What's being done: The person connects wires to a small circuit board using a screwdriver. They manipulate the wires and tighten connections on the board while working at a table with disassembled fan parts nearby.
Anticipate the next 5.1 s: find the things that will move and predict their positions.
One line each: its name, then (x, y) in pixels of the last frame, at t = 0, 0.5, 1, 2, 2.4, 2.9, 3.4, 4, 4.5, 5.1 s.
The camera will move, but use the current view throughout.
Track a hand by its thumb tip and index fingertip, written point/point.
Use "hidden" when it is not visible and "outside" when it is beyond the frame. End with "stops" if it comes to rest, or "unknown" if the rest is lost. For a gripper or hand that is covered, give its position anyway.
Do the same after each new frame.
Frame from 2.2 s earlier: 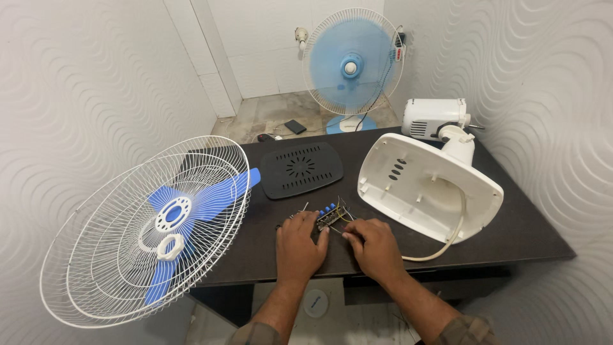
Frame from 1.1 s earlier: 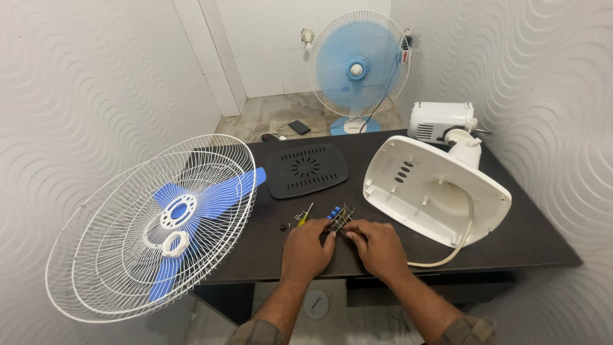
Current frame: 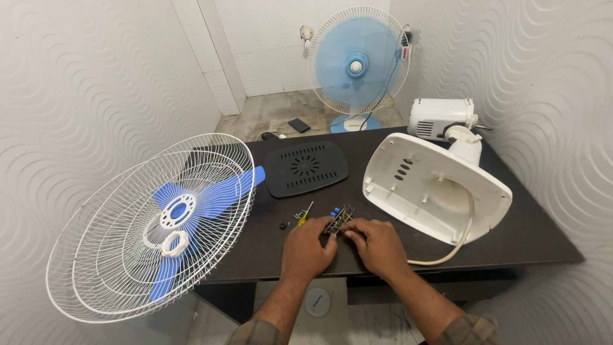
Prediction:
colored wire bundle in white sleeve: (346, 233) (345, 233) (345, 233) (345, 233) (345, 232) (345, 232) (344, 233) (344, 234) (345, 235) (361, 235)
left hand: (333, 236)/(330, 221) (329, 227)/(329, 219) (336, 234)/(330, 225) (334, 232)/(336, 223) (334, 232)/(330, 217) (333, 234)/(331, 224) (330, 227)/(328, 220) (331, 229)/(327, 228) (326, 225)/(328, 224) (331, 231)/(325, 229)
right hand: (346, 232)/(345, 228) (345, 233)/(345, 228) (344, 235)/(346, 230) (345, 233)/(346, 230) (344, 234)/(346, 230) (344, 233)/(345, 231) (345, 235)/(346, 232) (343, 239)/(346, 234) (344, 240)/(346, 236) (362, 216)/(361, 218)

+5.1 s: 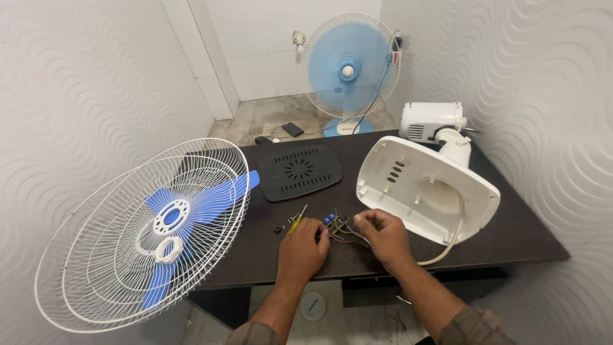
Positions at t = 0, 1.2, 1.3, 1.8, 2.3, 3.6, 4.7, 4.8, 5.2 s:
colored wire bundle in white sleeve: (356, 237) (368, 241) (368, 241) (364, 239) (362, 238) (375, 247) (367, 246) (367, 246) (360, 244)
right hand: (357, 218)/(356, 220) (376, 238)/(365, 226) (375, 240)/(365, 225) (373, 239)/(361, 212) (364, 237)/(363, 225) (371, 222)/(374, 223) (370, 225)/(368, 216) (365, 232)/(372, 220) (360, 241)/(363, 223)

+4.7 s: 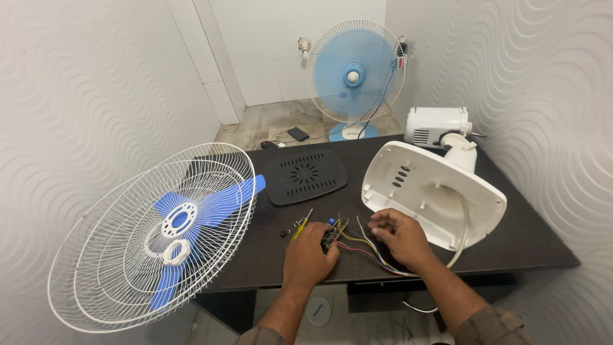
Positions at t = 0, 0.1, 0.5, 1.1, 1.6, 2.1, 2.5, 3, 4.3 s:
colored wire bundle in white sleeve: (372, 250) (372, 250) (364, 249) (376, 248) (377, 249) (376, 248) (376, 247) (375, 245) (357, 244)
right hand: (375, 230)/(372, 221) (370, 236)/(376, 225) (364, 245)/(368, 227) (373, 235)/(375, 222) (380, 236)/(374, 223) (377, 237)/(376, 220) (379, 233)/(373, 220) (377, 231)/(376, 224) (356, 234)/(353, 235)

